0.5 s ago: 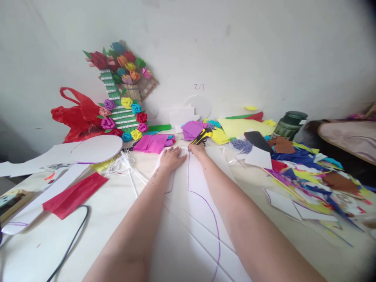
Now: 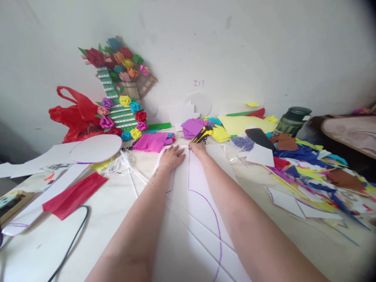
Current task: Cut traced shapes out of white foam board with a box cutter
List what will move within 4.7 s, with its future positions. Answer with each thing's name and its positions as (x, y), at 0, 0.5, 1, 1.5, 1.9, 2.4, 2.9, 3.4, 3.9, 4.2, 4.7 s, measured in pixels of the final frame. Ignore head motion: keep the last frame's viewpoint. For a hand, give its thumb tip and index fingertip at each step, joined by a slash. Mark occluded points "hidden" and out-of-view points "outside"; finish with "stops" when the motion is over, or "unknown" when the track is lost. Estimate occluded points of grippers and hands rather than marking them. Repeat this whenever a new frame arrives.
left hand: (184, 155)/(184, 150) (184, 155)/(183, 149) (185, 155)/(184, 149) (184, 155)/(183, 149) (185, 155)/(184, 149) (184, 155)/(183, 149) (184, 155)/(184, 149) (185, 155)/(184, 149) (184, 155)/(183, 149) (185, 155)/(184, 149) (177, 148)/(177, 141)

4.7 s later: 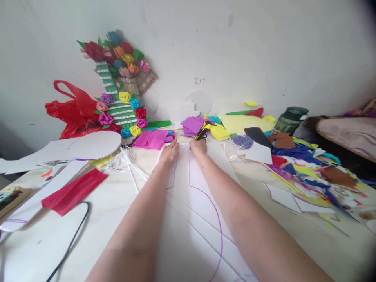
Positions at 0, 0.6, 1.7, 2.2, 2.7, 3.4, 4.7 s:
white foam board with purple traced outline: (192, 198) (192, 198) (192, 198) (192, 198) (192, 198) (198, 197) (195, 170)
yellow and black box cutter: (201, 133) (202, 133) (200, 137) (186, 151) (184, 142) stops
left hand: (177, 146)/(178, 139) (186, 154)/(183, 146) (190, 169)/(188, 159) (176, 158)/(176, 151) (184, 159)/(180, 150) (188, 165)/(176, 155) (215, 171)/(210, 171)

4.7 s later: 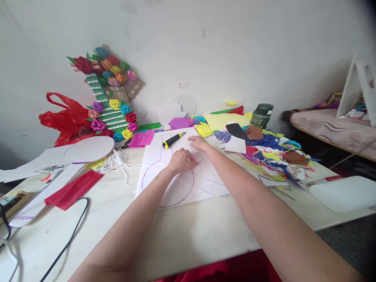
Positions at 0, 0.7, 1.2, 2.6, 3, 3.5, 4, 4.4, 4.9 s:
white foam board with purple traced outline: (182, 164) (177, 162) (173, 164) stops
tangled white string: (116, 161) (115, 166) (124, 168) (124, 165) (123, 166) (128, 166) (124, 157) (124, 160) (121, 156)
left hand: (196, 162)/(193, 163) (219, 207)/(209, 201) (116, 131)/(111, 142) (89, 135)/(79, 136) (131, 170)/(137, 163) (132, 161)/(131, 160) (125, 152)/(121, 153) (128, 176)/(129, 172) (115, 157)/(115, 155)
right hand: (192, 145)/(186, 140) (189, 154)/(185, 146) (183, 156)/(184, 146) (171, 157)/(170, 151) (152, 164)/(149, 158) (136, 159)/(135, 161) (130, 162)/(129, 162) (139, 170)/(133, 171) (129, 175)/(130, 176)

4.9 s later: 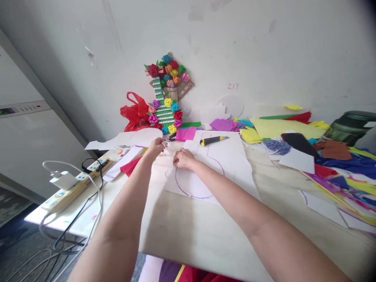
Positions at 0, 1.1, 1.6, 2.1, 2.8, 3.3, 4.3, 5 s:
tangled white string: (167, 146) (167, 143) (172, 133) (173, 140) (168, 143) (180, 144) (171, 134) (171, 133)
left hand: (166, 146)/(166, 144) (167, 130)/(167, 136) (172, 127)/(174, 131) (178, 139)/(176, 148) (168, 150)/(166, 147) (182, 146)/(181, 146) (166, 137)/(167, 136) (168, 132)/(167, 131)
right hand: (174, 164)/(174, 165) (172, 150)/(173, 151) (168, 151)/(170, 152) (178, 133)/(178, 136) (181, 152)/(178, 151) unknown

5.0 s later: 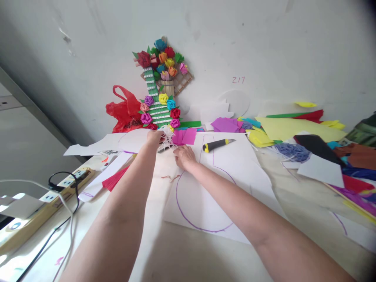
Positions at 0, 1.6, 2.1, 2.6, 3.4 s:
tangled white string: (167, 136) (150, 136) (166, 135) stops
black pen: (164, 150) (164, 150) (164, 150) (173, 153) (185, 157)
left hand: (164, 134)/(162, 133) (149, 134)/(150, 133) (162, 135)/(160, 127) (177, 145)/(178, 141) (194, 156)/(192, 151)

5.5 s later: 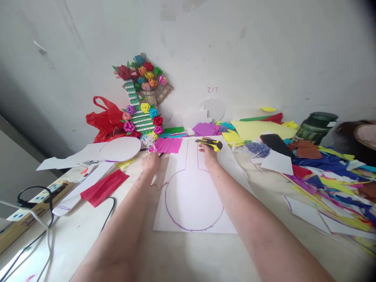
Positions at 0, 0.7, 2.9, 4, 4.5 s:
left hand: (159, 157)/(157, 158) (164, 152)/(163, 149) (195, 158)/(194, 151) unknown

